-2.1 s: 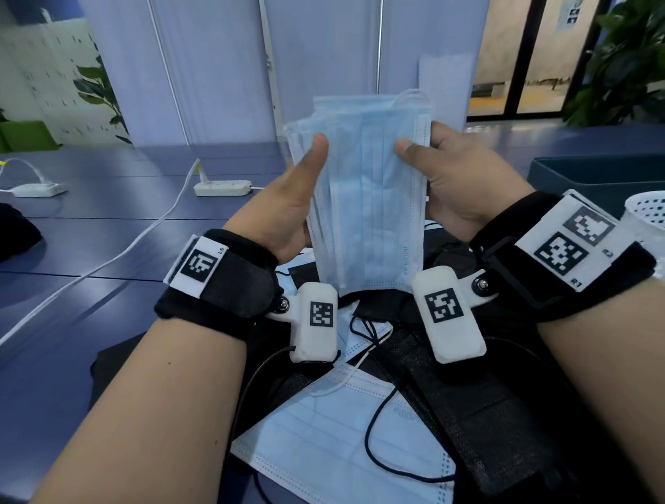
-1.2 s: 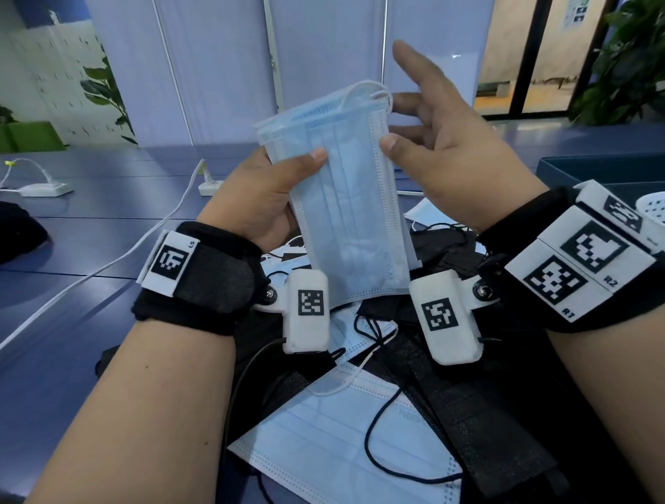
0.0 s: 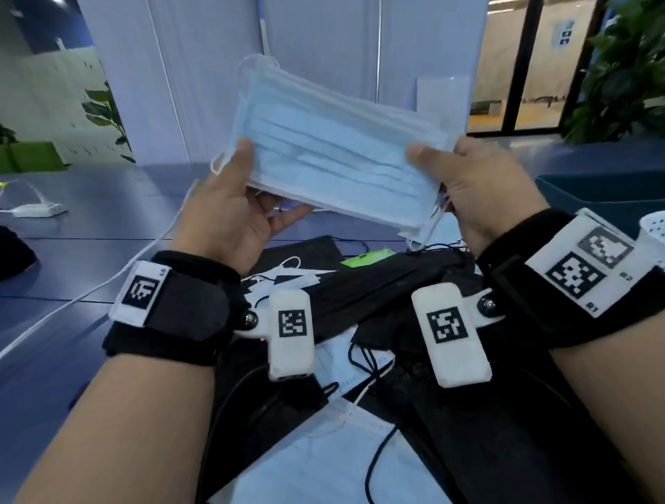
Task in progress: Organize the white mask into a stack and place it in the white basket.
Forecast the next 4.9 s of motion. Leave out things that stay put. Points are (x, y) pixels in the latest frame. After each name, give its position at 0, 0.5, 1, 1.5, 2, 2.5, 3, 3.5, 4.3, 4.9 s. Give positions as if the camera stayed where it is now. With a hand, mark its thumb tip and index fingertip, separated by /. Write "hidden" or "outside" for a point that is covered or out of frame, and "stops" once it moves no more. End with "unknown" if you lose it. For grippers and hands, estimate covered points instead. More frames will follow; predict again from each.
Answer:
stack of light blue masks: (338, 151) (351, 164) (634, 85) outside outside stops
stack of light blue and white masks: hidden hidden (537, 284) (537, 284) (537, 284) (537, 284) (537, 284) (504, 267) (578, 123) (505, 104)
left hand: (253, 141)/(278, 139) (300, 163)/(306, 164) (558, 117)/(547, 131) outside/(662, 211) outside (571, 204)/(540, 214) (460, 250)/(434, 253) (496, 254)/(461, 251) (427, 88)/(445, 33) (401, 125)/(441, 52)
right hand: (399, 147)/(405, 161) (406, 135)/(441, 116) outside outside outside outside (564, 297)/(565, 296) (530, 307)/(555, 306) outside (587, 59)/(540, 94)

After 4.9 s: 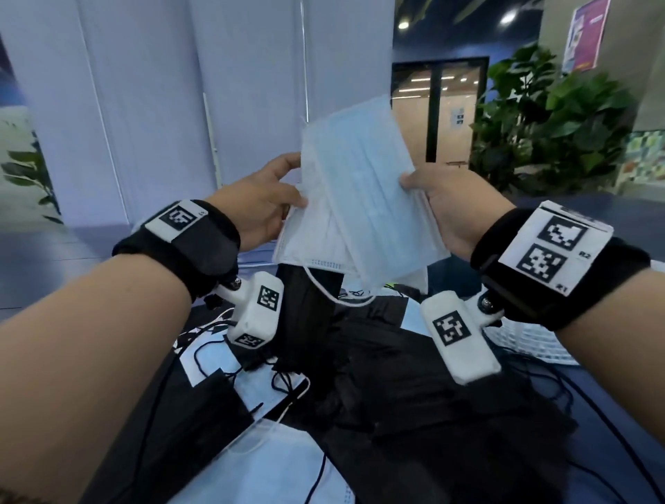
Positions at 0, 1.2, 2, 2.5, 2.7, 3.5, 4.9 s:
stack of light blue and white masks: (369, 192) (414, 194) (328, 267) (322, 274) (319, 275) (311, 274) (566, 307)
left hand: (303, 206)/(322, 164) (243, 220)/(262, 217) (283, 255)/(308, 252) (282, 258)/(312, 258) (274, 244)/(313, 248) (313, 286)/(323, 264) (523, 281)/(515, 283)
right hand: (392, 177)/(386, 188) (423, 211)/(410, 194) (344, 253)/(342, 256) (335, 254)/(327, 260) (332, 258)/(332, 261) (321, 250)/(323, 229) (632, 280)/(639, 302)

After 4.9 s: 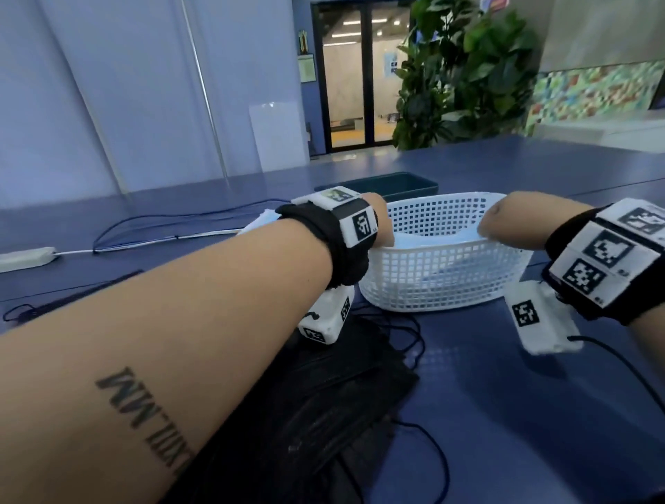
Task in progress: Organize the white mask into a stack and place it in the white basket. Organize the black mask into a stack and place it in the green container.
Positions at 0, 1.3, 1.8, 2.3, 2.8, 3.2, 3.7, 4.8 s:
stack of black masks: hidden (155, 322) (94, 256) (99, 244) (90, 267) (76, 260) (51, 266) (79, 265)
left hand: (391, 232)/(381, 234) (142, 335)/(130, 329) (57, 241)/(94, 217) (62, 238)/(92, 221) (62, 260)/(92, 246) (45, 255)/(78, 236) (12, 253)/(32, 223) (45, 248)/(83, 215)
right hand: (484, 219)/(491, 241) (262, 355)/(251, 324) (243, 294)/(267, 297) (252, 317)/(246, 289) (231, 224)/(221, 217) (204, 165)/(203, 162) (133, 116)/(150, 108) (106, 227)/(106, 197)

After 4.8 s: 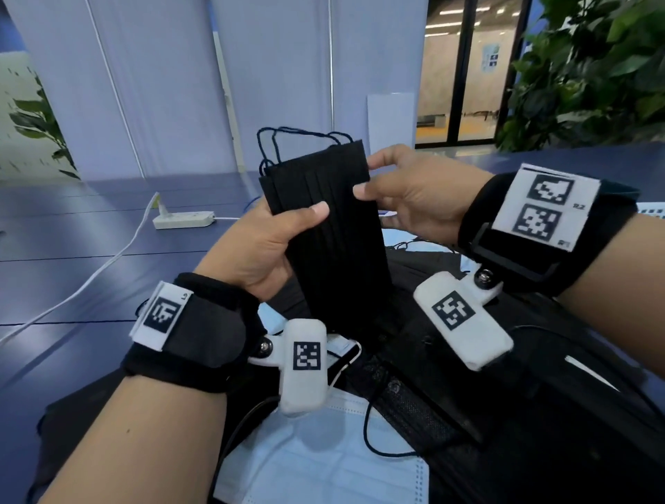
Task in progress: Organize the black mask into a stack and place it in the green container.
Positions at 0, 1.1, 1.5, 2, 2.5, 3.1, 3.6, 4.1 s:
stack of black masks: (330, 229) (302, 225) (339, 216) (352, 233) (316, 228) (356, 216) (356, 248) (391, 209)
left hand: (327, 210)/(335, 184) (278, 201)/(311, 203) (284, 196)/(336, 207) (332, 212)/(360, 220) (303, 223)/(326, 218) (299, 192)/(341, 204) (349, 216)/(363, 223) (386, 198)/(378, 152)
right hand: (357, 197)/(359, 170) (412, 207)/(412, 188) (353, 183)/(354, 174) (359, 218)/(367, 207) (480, 326)/(443, 305) (391, 169)/(368, 154) (368, 217)/(359, 205) (408, 193)/(390, 164)

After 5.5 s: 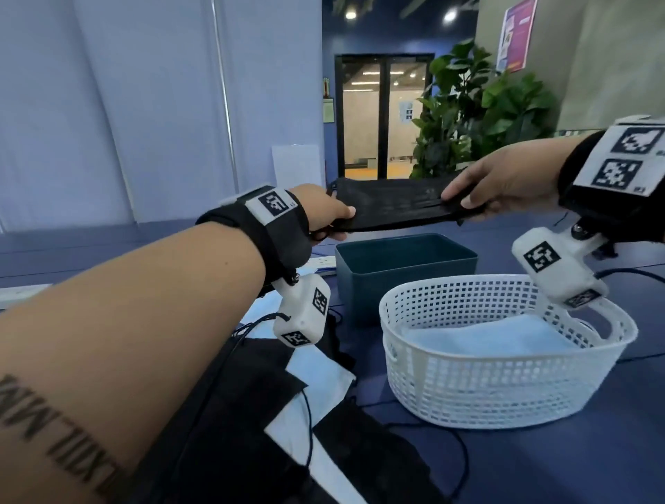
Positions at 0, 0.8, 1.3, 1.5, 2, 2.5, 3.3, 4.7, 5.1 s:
stack of black masks: hidden hidden (219, 422) (219, 422) (209, 422) (209, 397) (242, 239) (121, 333) (132, 343)
left hand: (354, 205)/(344, 211) (370, 251)/(349, 250) (225, 327)/(211, 326) (143, 380)/(112, 387) (109, 403)/(87, 394) (57, 340)/(68, 319) (66, 320)/(66, 320) outside/(17, 313) outside
right hand: (468, 205)/(446, 204) (452, 229)/(436, 223) (352, 211)/(343, 214) (299, 370)/(300, 370) (196, 469)/(236, 421) (203, 399)/(219, 391) (225, 259)/(221, 260) (42, 351)/(28, 329) (50, 356)/(18, 342)

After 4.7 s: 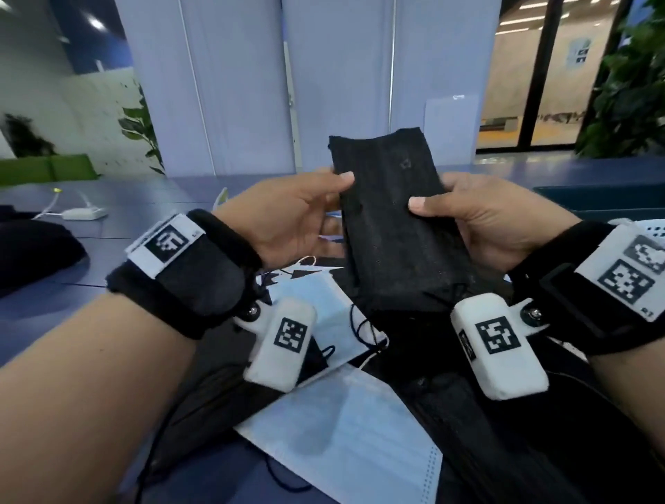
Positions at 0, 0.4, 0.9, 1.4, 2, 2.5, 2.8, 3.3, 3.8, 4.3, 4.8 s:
stack of black masks: (400, 220) (410, 227) (412, 226) (439, 199) (395, 232) (401, 248) (406, 239) (408, 240) (424, 231) (391, 248) (382, 225)
left hand: (352, 184)/(377, 186) (257, 305)/(254, 309) (251, 305)/(274, 272) (343, 152)/(367, 144) (385, 199)/(398, 197) (285, 231)/(282, 240) (224, 326)/(213, 316) (199, 292)/(199, 295) (322, 152)/(355, 164) (361, 213)/(372, 217) (358, 219)/(377, 217)
right hand: (406, 206)/(381, 197) (406, 212)/(385, 201) (414, 213)/(392, 201) (446, 200)/(427, 174) (435, 171)/(379, 192) (400, 219)/(387, 203) (408, 207)/(397, 196) (411, 215)/(402, 204) (428, 206)/(409, 199) (389, 227)/(374, 217) (402, 208)/(384, 201)

